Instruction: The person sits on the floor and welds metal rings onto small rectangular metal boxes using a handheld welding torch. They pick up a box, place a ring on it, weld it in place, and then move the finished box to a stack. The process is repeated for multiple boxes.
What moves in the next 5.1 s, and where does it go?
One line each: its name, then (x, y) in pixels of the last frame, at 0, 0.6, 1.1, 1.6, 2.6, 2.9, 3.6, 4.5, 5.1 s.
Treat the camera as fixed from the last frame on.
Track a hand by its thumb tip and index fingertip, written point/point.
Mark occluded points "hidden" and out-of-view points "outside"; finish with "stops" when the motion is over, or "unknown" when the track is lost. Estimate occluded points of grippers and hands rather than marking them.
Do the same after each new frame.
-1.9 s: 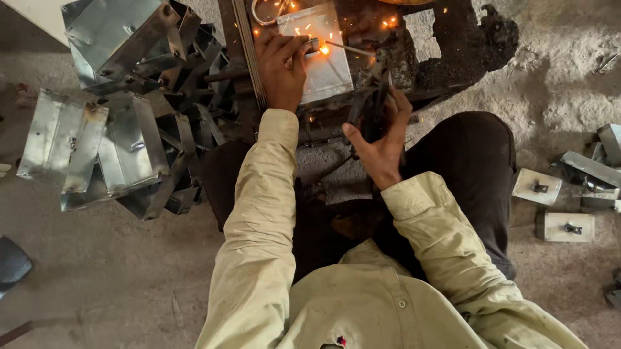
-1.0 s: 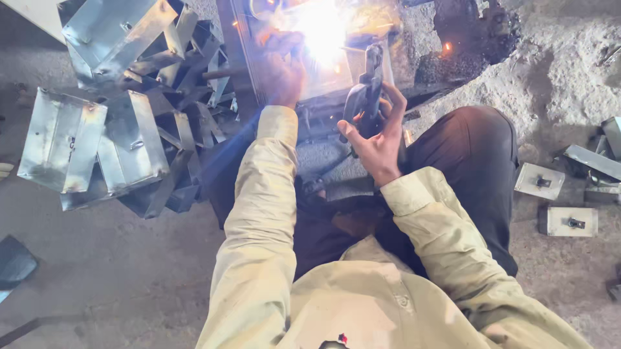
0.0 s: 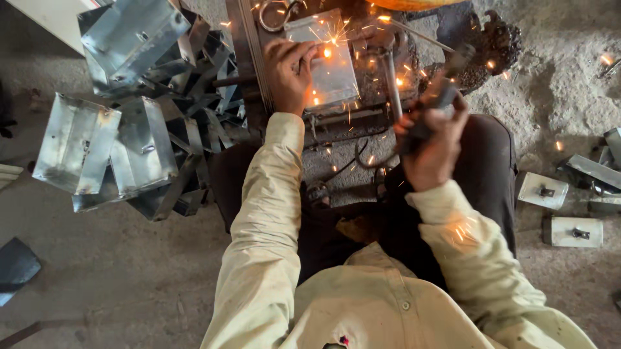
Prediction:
welding electrode holder: (437, 102) (539, 188) (550, 202) (550, 202) (550, 202) (550, 202) (550, 202) (535, 176) (432, 111)
metal box with ring latch: (323, 60) (316, 40) (311, 56) (320, 76) (367, 107) (370, 99) (354, 97) (341, 61) (340, 59)
left hand: (314, 50)/(311, 44) (332, 61)/(283, 42) (348, 91)/(275, 72) (302, 106)/(299, 86) (310, 136)/(366, 118) (313, 134)/(352, 116) (319, 141)/(344, 113) (317, 99)/(289, 27) (314, 98)/(284, 32)
right hand: (436, 115)/(443, 93) (571, 180)/(558, 182) (461, 94)/(453, 87) (376, 119)/(377, 106) (365, 229)/(383, 218) (359, 170)/(359, 139) (340, 162)/(345, 132) (551, 161)/(531, 157) (447, 108)/(436, 84)

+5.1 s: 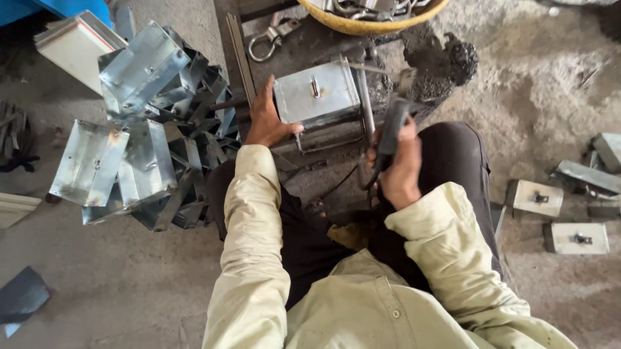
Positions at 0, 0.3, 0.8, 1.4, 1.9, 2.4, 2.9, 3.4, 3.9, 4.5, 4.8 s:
welding electrode holder: (393, 131) (369, 122) (366, 121) (366, 123) (365, 124) (353, 129) (317, 141) (321, 134) (323, 134) stops
left hand: (299, 129)/(270, 75) (295, 131)/(266, 76) (240, 102)/(220, 82) (236, 100)/(221, 85) (235, 98)/(224, 85) (226, 95)/(218, 85) (213, 99)/(207, 90) stops
right hand: (405, 127)/(398, 110) (345, 147)/(384, 108) (343, 147)/(377, 108) (349, 145)/(378, 110) (349, 144)/(374, 107) (351, 151)/(362, 119) (331, 159)/(321, 141) (332, 155)/(326, 136) stops

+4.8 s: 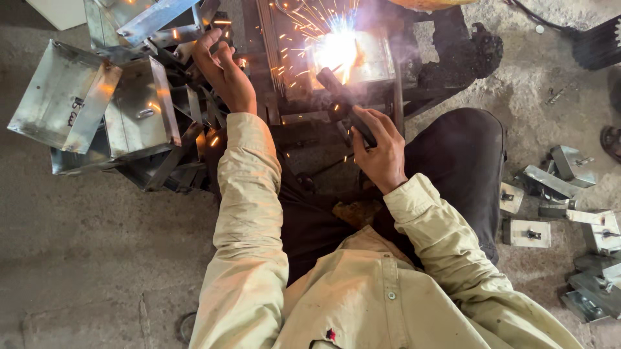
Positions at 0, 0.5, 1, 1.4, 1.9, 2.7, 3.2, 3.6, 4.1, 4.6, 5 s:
welding electrode holder: (346, 107) (452, 109) (525, 183) (538, 183) (524, 177) stops
metal box with ring latch: (349, 62) (349, 62) (345, 64) (330, 75) (502, 128) (545, 223) stops
metal box with black writing: (65, 97) (65, 97) (65, 97) (65, 97) (65, 97) (65, 97) (50, 103) (176, 64) (337, 43) (344, 49) (354, 87)
left hand: (224, 47)/(218, 34) (254, 46)/(254, 34) (321, 109)/(292, 43) (304, 81)/(283, 60) (448, 167)/(445, 149) (130, 132)/(82, 123) (75, 123)/(69, 120) (150, 103)/(154, 96) (325, 71)/(322, 64) (358, 106)/(356, 81) (370, 131)/(395, 119)
right hand: (356, 129)/(357, 107) (436, 115)/(452, 94) (550, 178)/(522, 177) (541, 184)/(540, 182) (416, 215)/(422, 206) (379, 203)/(383, 197) (378, 192)/(383, 183) (400, 193)/(406, 187) (402, 191)/(410, 187) (402, 196)/(408, 191) (406, 192)/(412, 185)

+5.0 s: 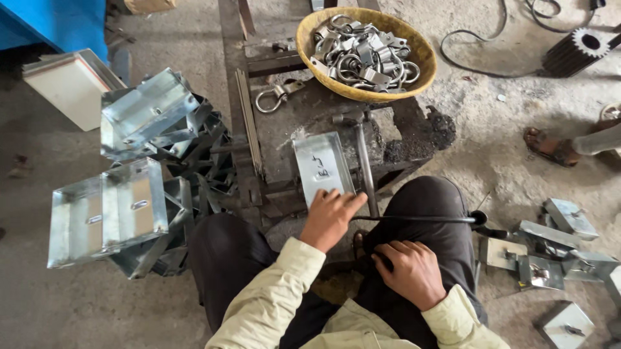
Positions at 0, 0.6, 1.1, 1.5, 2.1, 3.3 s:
metal box with black writing: (323, 170) (329, 178) (333, 186) (316, 187) stops
metal ring latch: hidden (371, 72) (393, 89) (310, 183) (310, 211) (261, 219)
left hand: (342, 205)/(360, 193) (352, 211)/(350, 194) (327, 192)/(325, 184) (304, 186)/(291, 175) (317, 215)/(306, 198) (271, 223)/(252, 223)
right hand: (375, 257)/(380, 250) (364, 75)/(381, 67) (381, 88)/(386, 84) (332, 180)/(328, 174) (322, 203)/(315, 198) (360, 167)/(370, 168)

